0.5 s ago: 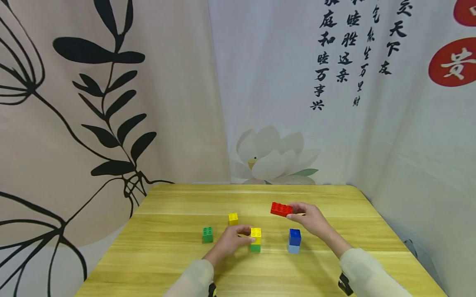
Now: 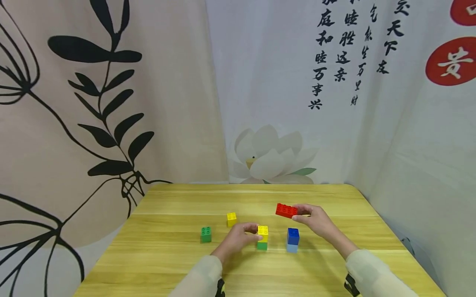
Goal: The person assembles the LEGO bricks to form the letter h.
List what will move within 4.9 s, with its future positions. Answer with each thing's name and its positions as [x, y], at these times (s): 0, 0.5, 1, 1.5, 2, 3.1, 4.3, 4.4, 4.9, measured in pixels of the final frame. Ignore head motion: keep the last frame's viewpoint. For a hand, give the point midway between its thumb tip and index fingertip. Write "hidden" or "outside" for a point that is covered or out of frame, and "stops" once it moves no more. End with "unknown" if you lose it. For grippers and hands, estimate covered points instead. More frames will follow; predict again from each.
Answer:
long red LEGO brick: [286, 211] [288, 213] [290, 215] [289, 217] [287, 218] [285, 221] [283, 225] stops
yellow and green LEGO stack: [263, 238] [270, 238] [275, 238] stops
left hand: [257, 231] [265, 232] [269, 231] [270, 232] [270, 231] [273, 216] [273, 223] stops
right hand: [288, 211] [290, 214] [291, 216] [290, 218] [289, 218] [286, 221] [285, 224] stops

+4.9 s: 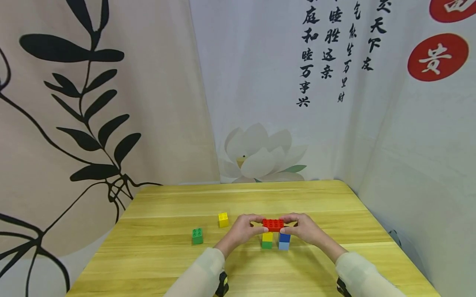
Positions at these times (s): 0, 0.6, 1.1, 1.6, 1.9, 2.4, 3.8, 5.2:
long red LEGO brick: [273, 225] [273, 226] [274, 226] [273, 227] [273, 227] [273, 227] [274, 227] [253, 228]
yellow and green LEGO stack: [267, 238] [267, 238] [267, 238] [267, 238] [267, 238] [267, 238] [267, 238] [248, 241]
dark and light blue LEGO stack: [284, 239] [284, 239] [284, 239] [284, 239] [283, 239] [283, 239] [283, 240] [263, 240]
left hand: [263, 224] [263, 225] [265, 225] [264, 226] [264, 226] [265, 225] [265, 227] [244, 227]
right hand: [275, 224] [274, 225] [275, 226] [279, 226] [278, 230] [278, 231] [275, 226] [256, 226]

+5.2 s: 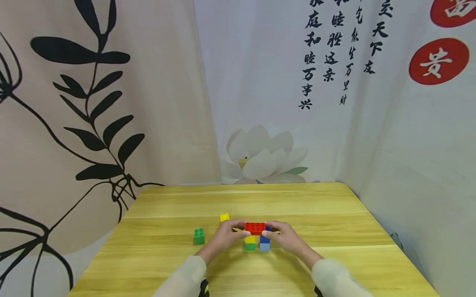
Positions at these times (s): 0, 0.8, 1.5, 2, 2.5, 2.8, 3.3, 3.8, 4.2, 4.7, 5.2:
left hand: [246, 228] [239, 229] [239, 228] [238, 229] [238, 229] [239, 229] [238, 229] [238, 228] [238, 228] [237, 228] [230, 226]

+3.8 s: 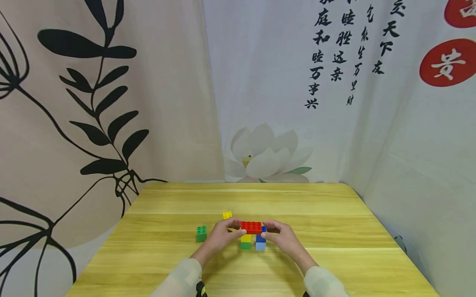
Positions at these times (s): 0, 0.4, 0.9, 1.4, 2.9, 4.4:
left hand: [241, 227] [241, 227] [239, 226] [232, 225] [192, 221] [196, 231]

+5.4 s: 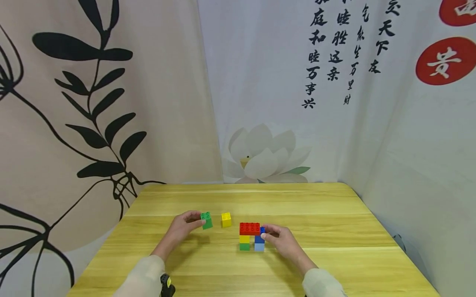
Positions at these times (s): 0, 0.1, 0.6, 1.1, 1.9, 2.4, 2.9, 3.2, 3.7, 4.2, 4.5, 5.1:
green square LEGO brick: [206, 220] [208, 219] [220, 211] [232, 209] [241, 214] [242, 219] [244, 221] [244, 221] [245, 221] [245, 221] [246, 222] [242, 219]
left hand: [200, 217] [202, 215] [213, 208] [226, 206] [236, 211] [237, 215] [238, 218] [239, 218] [239, 217] [239, 217] [241, 219] [237, 216]

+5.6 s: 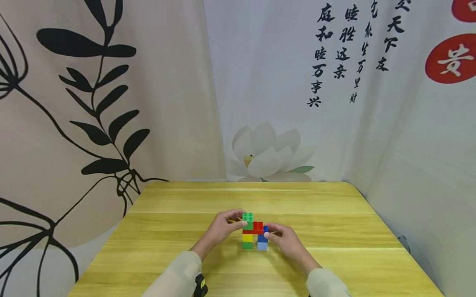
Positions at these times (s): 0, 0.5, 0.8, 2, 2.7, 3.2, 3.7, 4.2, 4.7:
left hand: [243, 217] [242, 216] [243, 217] [243, 219] [237, 214] [221, 205] [220, 206] [220, 210] [222, 212]

